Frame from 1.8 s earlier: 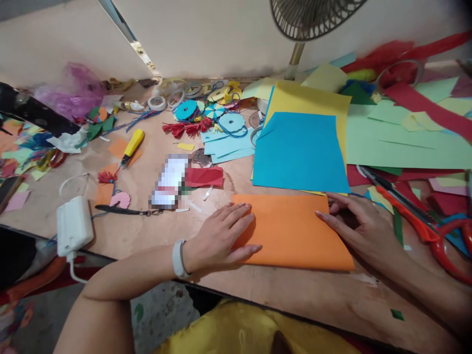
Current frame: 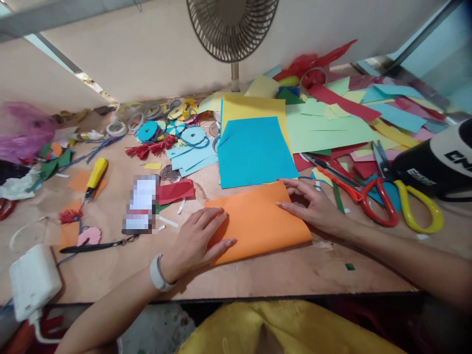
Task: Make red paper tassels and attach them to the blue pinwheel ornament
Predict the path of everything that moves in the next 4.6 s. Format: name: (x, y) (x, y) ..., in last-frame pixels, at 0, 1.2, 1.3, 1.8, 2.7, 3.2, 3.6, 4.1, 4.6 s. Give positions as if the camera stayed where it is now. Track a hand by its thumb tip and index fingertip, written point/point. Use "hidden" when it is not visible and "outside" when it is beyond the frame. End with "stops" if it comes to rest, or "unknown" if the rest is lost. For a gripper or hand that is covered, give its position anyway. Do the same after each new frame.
orange paper sheet: (253, 222) (251, 219) (244, 220) (234, 207) (237, 202) stops
left hand: (231, 241)/(229, 216) (212, 237)/(234, 226) (213, 235)/(234, 226) (233, 245)/(220, 247) (225, 211)/(215, 222) (223, 210)/(214, 222) (221, 211)/(218, 214) (220, 215)/(230, 200) (246, 214)/(248, 195)
right hand: (281, 203)/(277, 181) (309, 191)/(303, 190) (303, 202)/(292, 200) (290, 204)/(294, 211) (289, 194)/(300, 201) (289, 194)/(301, 201) (289, 194)/(301, 202) (289, 194)/(301, 201) (290, 193)/(300, 198)

